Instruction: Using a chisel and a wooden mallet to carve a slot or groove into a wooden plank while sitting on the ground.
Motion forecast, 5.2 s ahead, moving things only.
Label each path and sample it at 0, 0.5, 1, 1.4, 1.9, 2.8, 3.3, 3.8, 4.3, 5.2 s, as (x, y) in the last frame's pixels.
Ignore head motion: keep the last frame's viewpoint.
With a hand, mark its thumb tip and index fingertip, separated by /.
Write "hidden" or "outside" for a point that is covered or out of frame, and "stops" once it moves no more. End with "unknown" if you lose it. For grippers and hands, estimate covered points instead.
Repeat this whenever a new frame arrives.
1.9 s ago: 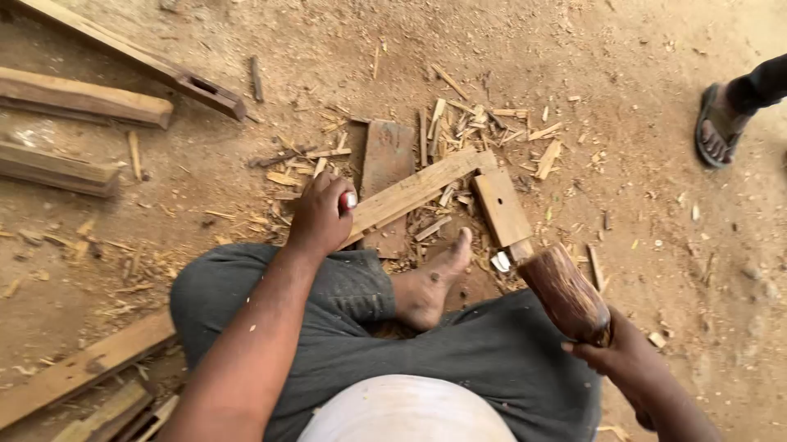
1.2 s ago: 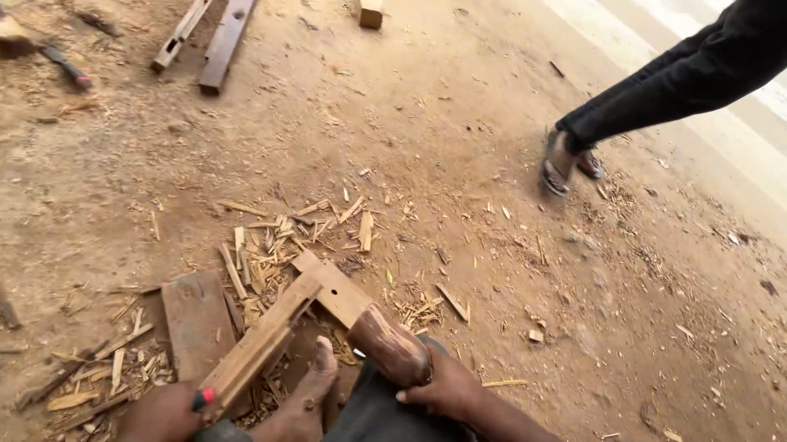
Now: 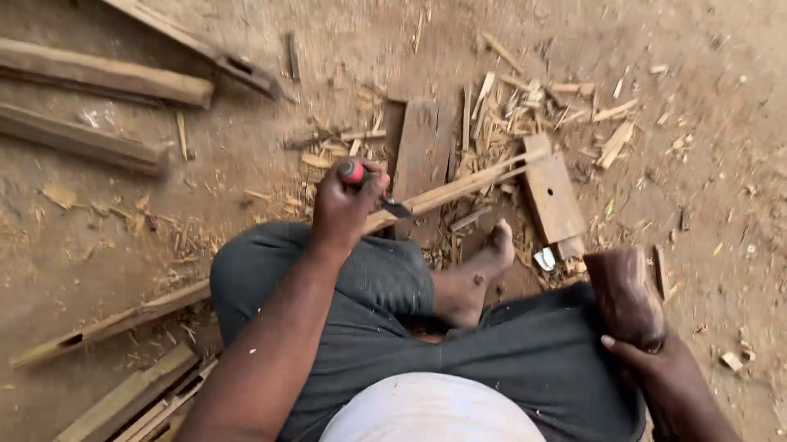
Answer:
chisel with red and black handle: (373, 190) (376, 191) (380, 194) (382, 194) (392, 194) (380, 181) (388, 191) (397, 199) (406, 202) (402, 205)
wooden mallet: (631, 313) (634, 309) (631, 308) (622, 310) (469, 200) (617, 317) (620, 312) (608, 312) (546, 220) (510, 174)
left hand: (383, 179)/(374, 171) (406, 199)/(402, 184) (410, 204)/(407, 190) (412, 203)/(413, 196) (427, 207)/(424, 200) (410, 187)/(408, 175) (414, 202)/(414, 192) (412, 209)/(419, 200) (418, 212)/(427, 202) (413, 215)/(424, 207)
right hand: (608, 349)/(618, 331) (609, 339)/(626, 332) (607, 339)/(625, 330) (592, 344)/(616, 322) (473, 229)/(486, 170) (590, 358)/(610, 333) (595, 346)/(616, 334) (579, 346)/(605, 320) (470, 272)/(516, 194) (438, 256)/(483, 176)

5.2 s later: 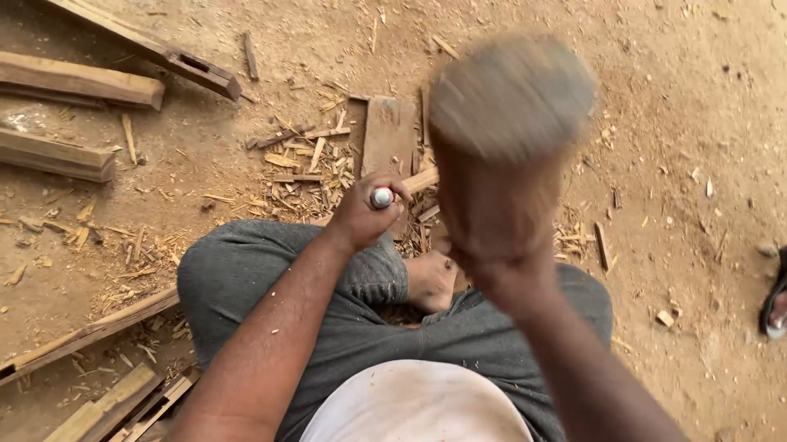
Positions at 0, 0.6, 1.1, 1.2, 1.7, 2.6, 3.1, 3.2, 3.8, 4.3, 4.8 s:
chisel with red and black handle: (381, 199) (354, 175) (347, 155) (364, 166) (376, 201) (357, 209) (371, 204) (372, 204) (384, 209) (382, 207) (387, 212)
wooden mallet: (504, 166) (593, 304) (605, 314) (606, 313) (607, 311) (598, 303) (604, 305) (600, 302) (602, 296) (602, 300) (591, 285)
long light wooden plank with slots: (418, 182) (418, 182) (418, 182) (418, 182) (380, 216) (399, 209) (425, 191) stops
left hand: (393, 208)/(404, 200) (376, 169)/(371, 156) (362, 146)/(356, 137) (379, 171)/(371, 159) (378, 222)/(378, 212) (378, 236)/(346, 224) (378, 200)/(371, 175) (393, 211)/(386, 201) (396, 219)/(396, 210) (398, 215)/(396, 207) (398, 221)/(399, 216)
right hand: (432, 249)/(479, 168) (576, 346)/(595, 334) (583, 345)/(598, 345) (585, 345)/(600, 343) (587, 347)/(599, 340) (577, 335)/(588, 329) (582, 337)/(591, 335) (579, 336)/(588, 334) (581, 332)/(595, 328) (579, 336)/(593, 324) (565, 329)/(598, 279)

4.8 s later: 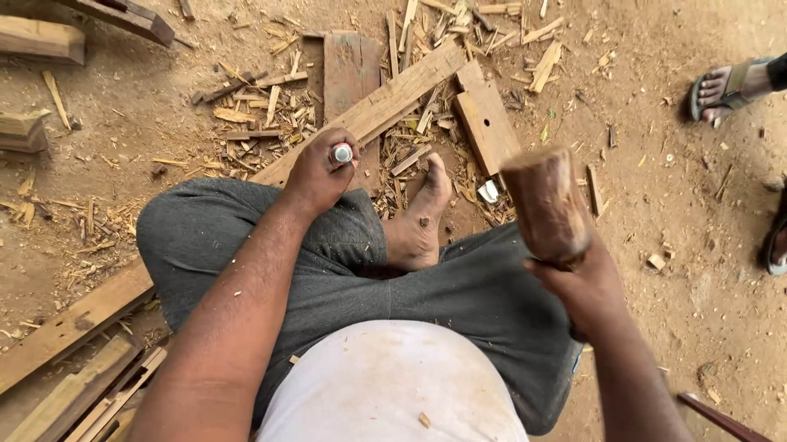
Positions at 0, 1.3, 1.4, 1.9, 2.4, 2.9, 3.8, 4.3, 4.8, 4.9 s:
chisel with red and black handle: (341, 155) (356, 157) (349, 143) (326, 135) (365, 198) (308, 157) (312, 136) (347, 144) (371, 162) (368, 160)
wooden mallet: (551, 221) (584, 251) (585, 242) (584, 241) (561, 255) (570, 234) (567, 232) (569, 233) (543, 181) (502, 179)
left hand: (354, 164)/(354, 158) (372, 171)/(385, 160) (377, 168)/(383, 152) (337, 141)/(340, 130) (350, 190)/(349, 168) (340, 169)/(342, 160) (333, 148)/(327, 135) (358, 160)/(358, 150) (368, 171)/(372, 155) (371, 170)/(373, 157)
right hand: (523, 267)/(560, 215) (558, 290)/(578, 264) (559, 284)/(578, 274) (558, 277)/(576, 270) (539, 287)/(553, 288) (547, 272)/(563, 266) (547, 268)/(560, 264) (546, 271)/(565, 264) (484, 236)/(525, 198) (446, 226)/(471, 191)

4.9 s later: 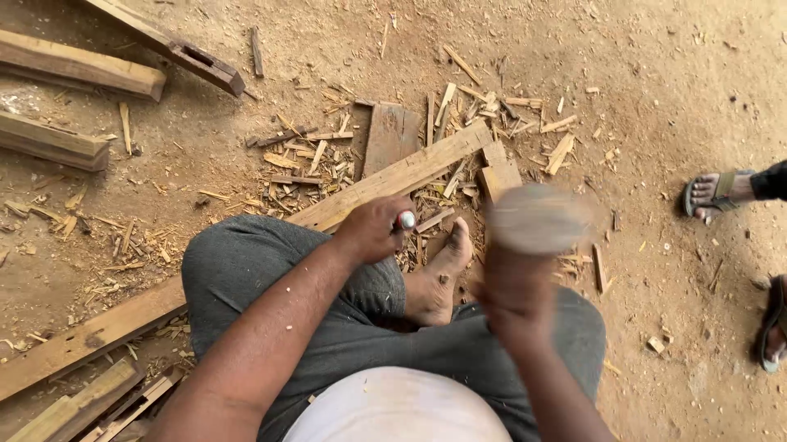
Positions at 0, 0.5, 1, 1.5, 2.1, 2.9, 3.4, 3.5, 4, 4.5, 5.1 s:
chisel with red and black handle: (403, 221) (362, 177) (383, 200) (378, 205) (374, 207) (363, 200) (354, 195) (352, 192) (349, 220) (328, 210) (331, 217)
wooden mallet: (529, 252) (560, 303) (563, 291) (544, 221) (511, 233) (427, 224) (545, 260) (566, 265) (600, 323) (590, 324) (588, 318)
left hand: (405, 231)/(409, 219) (362, 187)/(361, 166) (395, 210)/(395, 199) (387, 213)/(390, 203) (386, 214)/(386, 207) (385, 205)/(380, 200) (369, 203)/(368, 193) (371, 202)/(369, 192) (375, 228)/(381, 223) (362, 229)/(361, 217) (362, 238)/(363, 221)
right hand: (475, 289)/(500, 260) (539, 352)/(560, 324) (533, 340)/(547, 332) (480, 303)/(504, 268) (460, 311)/(484, 260) (441, 283)/(465, 225) (525, 303)/(512, 284) (546, 305)/(532, 284) (582, 352)/(587, 348) (575, 350)/(575, 352) (573, 342)/(573, 348)

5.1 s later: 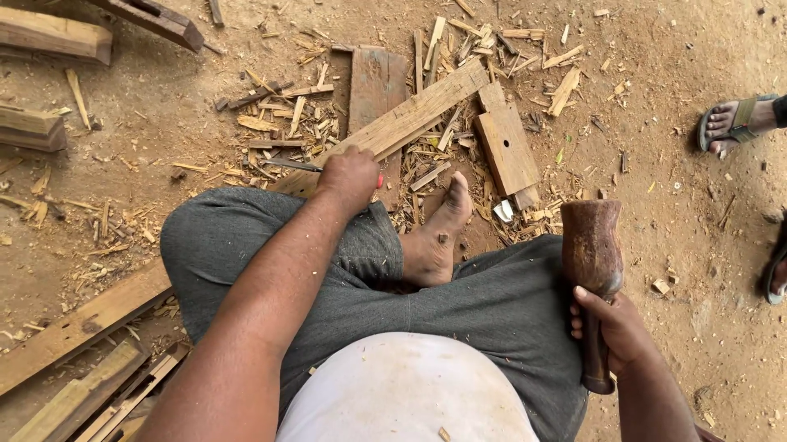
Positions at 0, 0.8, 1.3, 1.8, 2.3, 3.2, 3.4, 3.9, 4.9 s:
chisel with red and black handle: (322, 169) (475, 253) (587, 239) (560, 245) (578, 228) (601, 251) (597, 261) (601, 265) (602, 252)
wooden mallet: (594, 266) (590, 261) (645, 235) (599, 225) (618, 207) (655, 228) (647, 235) (649, 238) (650, 230)
long light wooden plank with slots: (301, 183) (301, 183) (301, 183) (301, 183) (301, 183) (301, 183) (301, 183) (337, 153) (455, 112)
left hand: (356, 191)/(356, 173) (492, 256)/(508, 237) (605, 197)/(592, 189) (468, 224)/(451, 186) (479, 227)/(455, 199) (483, 225)/(444, 224) (481, 210)/(452, 213) (348, 176)/(330, 166) (396, 153)/(379, 111)
right hand: (576, 292)/(577, 297) (572, 290)/(572, 289) (604, 285)/(593, 250) (576, 265)/(576, 260) (592, 243)/(599, 237) (622, 272)/(618, 264) (616, 281)/(618, 267) (623, 280)/(631, 256) (622, 269)/(618, 259)

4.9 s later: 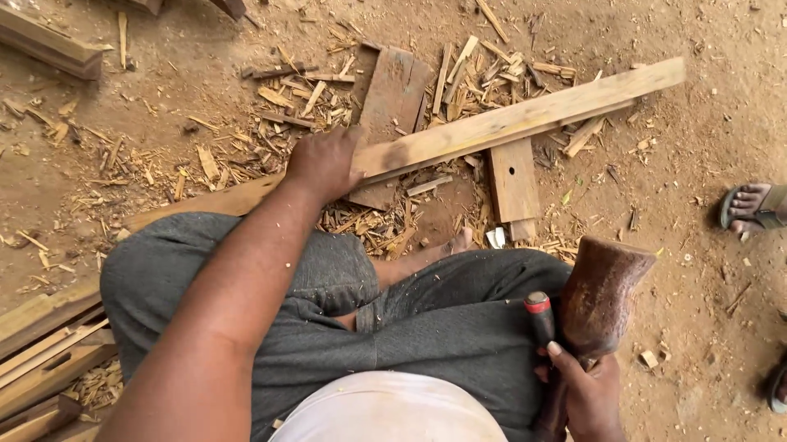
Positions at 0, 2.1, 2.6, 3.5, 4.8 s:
chisel with red and black handle: (542, 324) (492, 203) (472, 194) (479, 197) (468, 189)
wooden mallet: (595, 316) (537, 202) (505, 190) (512, 195) (503, 188)
long light wooden plank with slots: (384, 158) (401, 181) (428, 150) (399, 151) (373, 165)
left hand: (360, 175)/(352, 130) (335, 206)/(333, 186) (337, 172)/(345, 142) (323, 192)/(326, 147) (304, 224)/(313, 172)
right hand: (555, 349)/(558, 336) (500, 211)/(482, 195) (480, 212)/(464, 211) (490, 209)/(473, 206) (480, 200)/(465, 196)

